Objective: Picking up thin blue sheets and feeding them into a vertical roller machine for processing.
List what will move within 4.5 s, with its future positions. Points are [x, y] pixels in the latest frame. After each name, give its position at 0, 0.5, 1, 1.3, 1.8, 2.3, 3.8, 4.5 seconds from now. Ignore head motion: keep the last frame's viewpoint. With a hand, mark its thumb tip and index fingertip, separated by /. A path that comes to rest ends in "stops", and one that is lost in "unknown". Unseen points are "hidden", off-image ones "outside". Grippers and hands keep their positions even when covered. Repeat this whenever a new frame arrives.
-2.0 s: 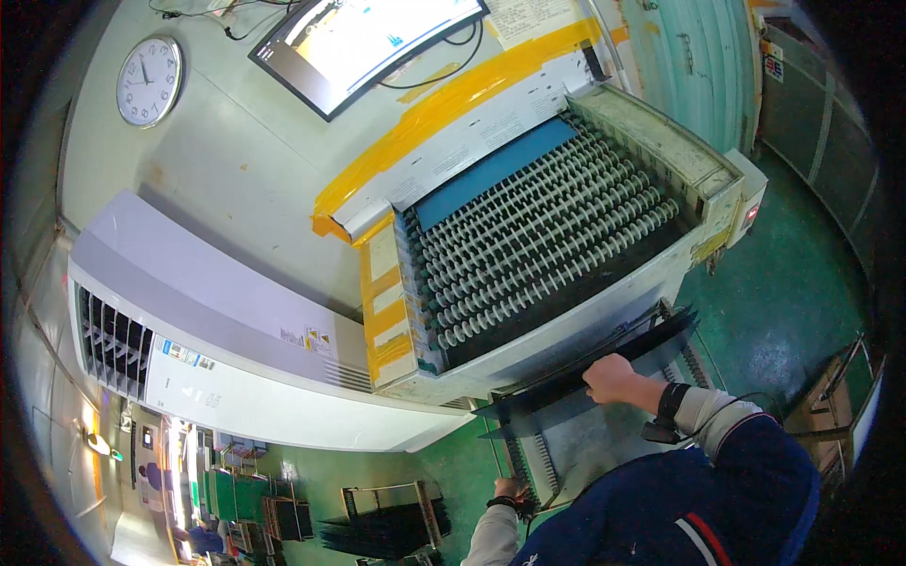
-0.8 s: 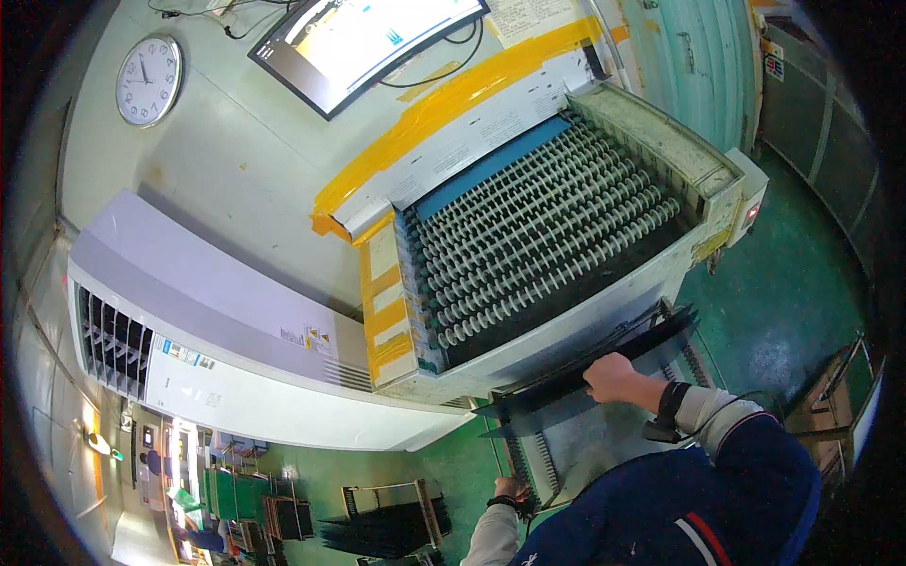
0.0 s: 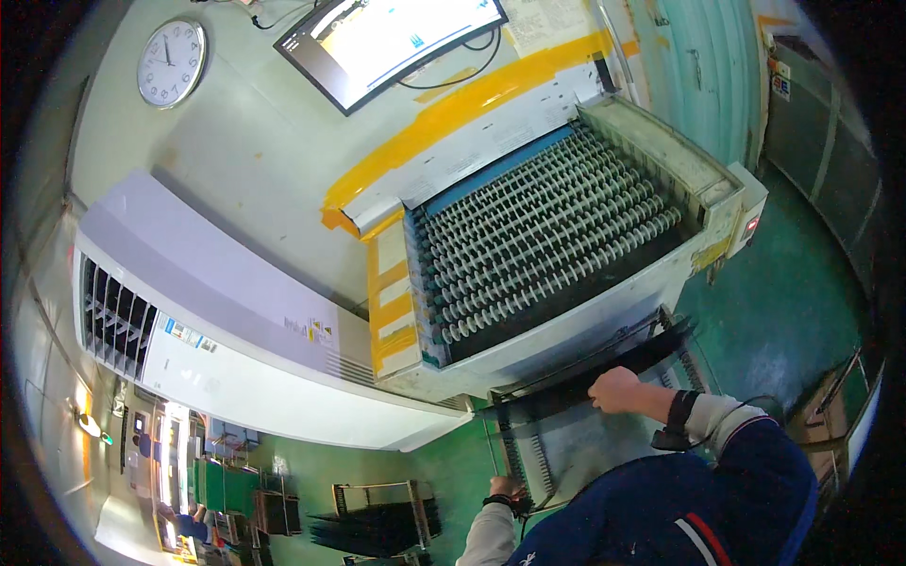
thin blue sheet: [595, 383] [558, 387] [546, 253] [551, 234] [520, 179] stops
left hand: [521, 477]/[520, 485] [523, 483]/[514, 489] [523, 485]/[518, 484] [522, 485]/[518, 491] [521, 500]/[520, 492] [524, 483]/[516, 487] [526, 489]/[515, 489] [523, 482]/[516, 491]
right hand: [597, 406]/[603, 399] [640, 336]/[643, 320] [628, 276]/[619, 263] [594, 267]/[590, 264] [572, 272]/[567, 289] [555, 291]/[550, 270] [597, 395]/[591, 380] [614, 392]/[616, 386]

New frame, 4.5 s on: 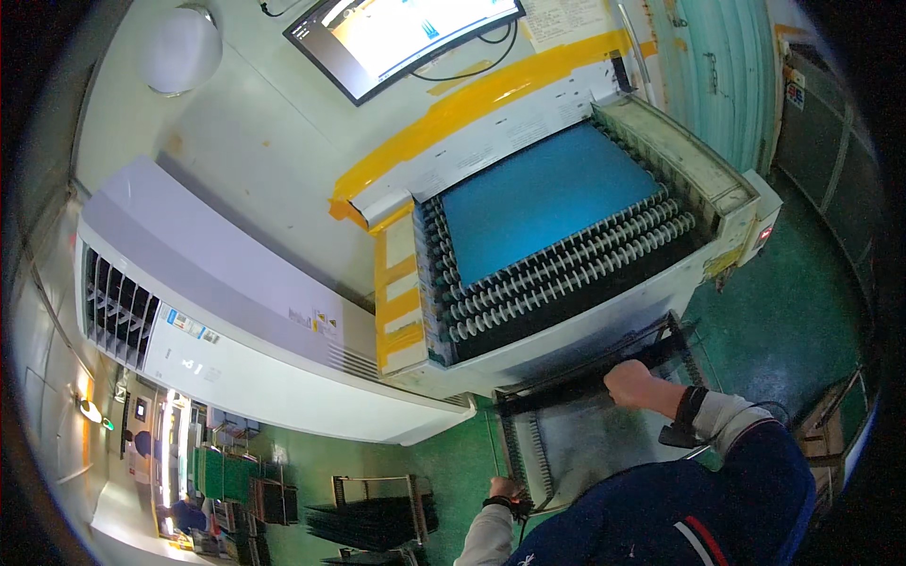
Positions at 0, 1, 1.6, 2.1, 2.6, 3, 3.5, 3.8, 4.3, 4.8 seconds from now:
right hand: [619, 397]/[622, 391] [606, 381]/[611, 375] stops

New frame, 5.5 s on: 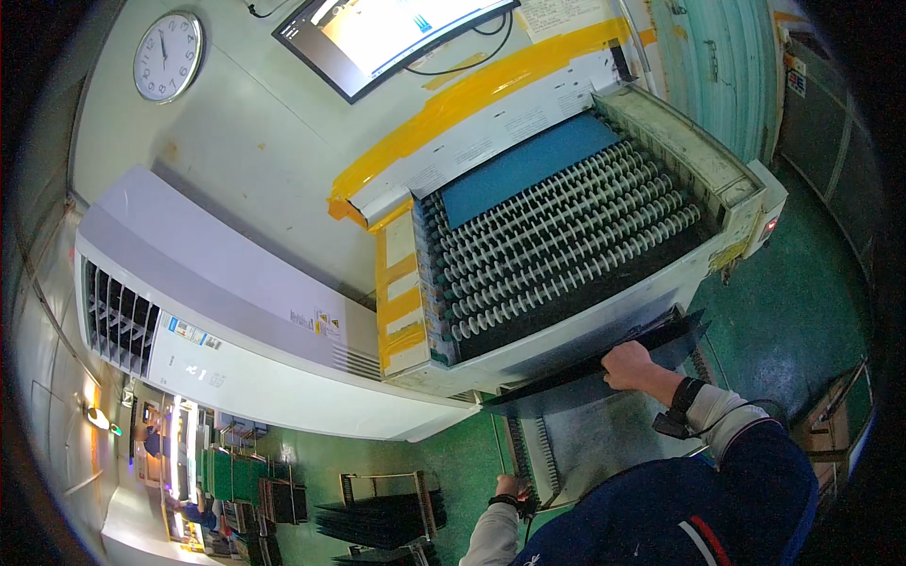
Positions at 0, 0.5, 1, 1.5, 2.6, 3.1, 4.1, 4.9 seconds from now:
thin blue sheet: [595, 379] [595, 378] [594, 379] [598, 388] [562, 267] [571, 263] [547, 246] [539, 222]
right hand: [608, 381]/[617, 371] [611, 378]/[618, 372] [610, 380]/[617, 372] [612, 391]/[620, 382] [668, 283]/[660, 274] [619, 293]/[620, 295] [575, 302]/[571, 291] [572, 296]/[562, 273]

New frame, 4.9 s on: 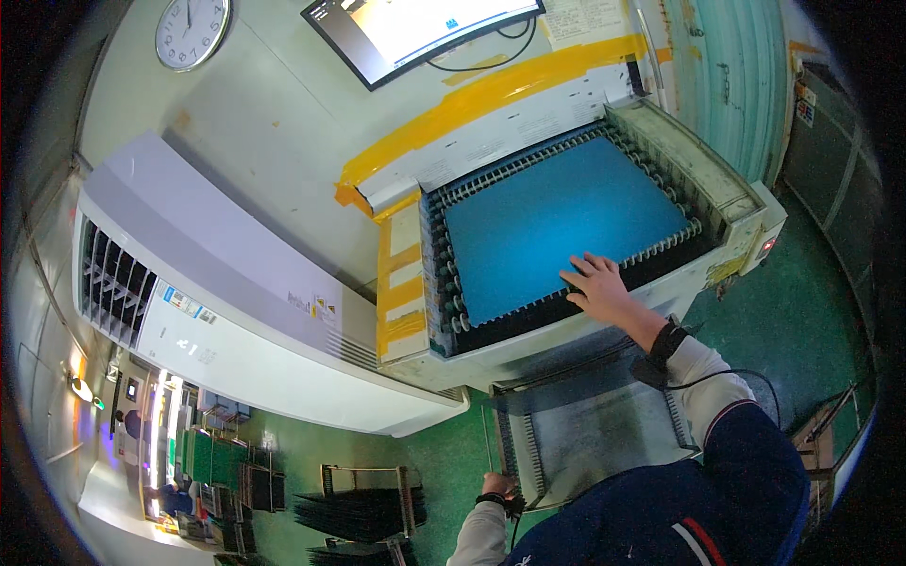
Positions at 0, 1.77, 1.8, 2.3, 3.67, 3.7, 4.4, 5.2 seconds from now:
right hand: [573, 297]/[565, 273] [579, 376]/[576, 364] [581, 380]/[578, 366] [610, 383]/[613, 375] [606, 366]/[602, 361] stops

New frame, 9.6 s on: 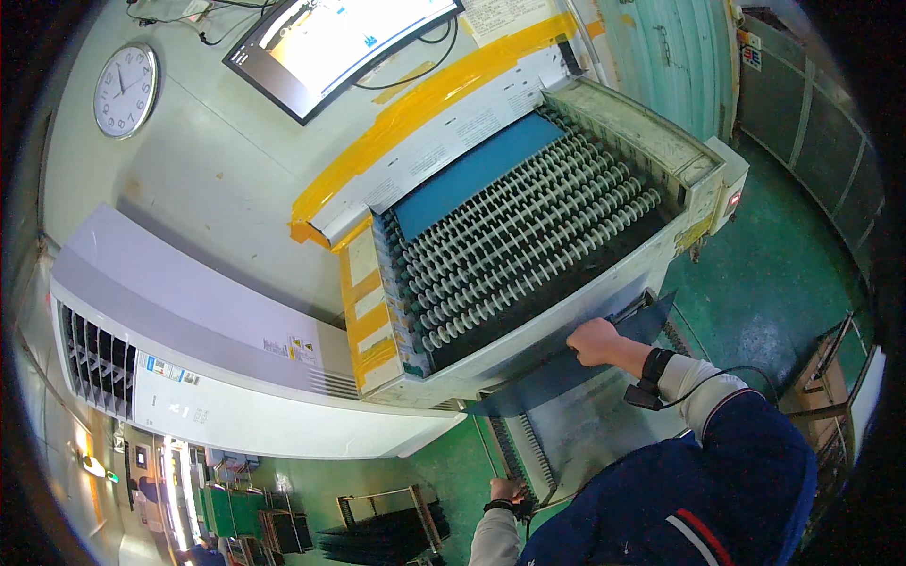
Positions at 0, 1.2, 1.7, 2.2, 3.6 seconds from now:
thin blue sheet: [575, 364] [576, 367] [571, 369] [544, 361] [515, 238]
right hand: [584, 356]/[581, 350] [584, 362]/[584, 355] [598, 382]/[598, 375] [612, 322]/[614, 310] [548, 282]/[546, 295]

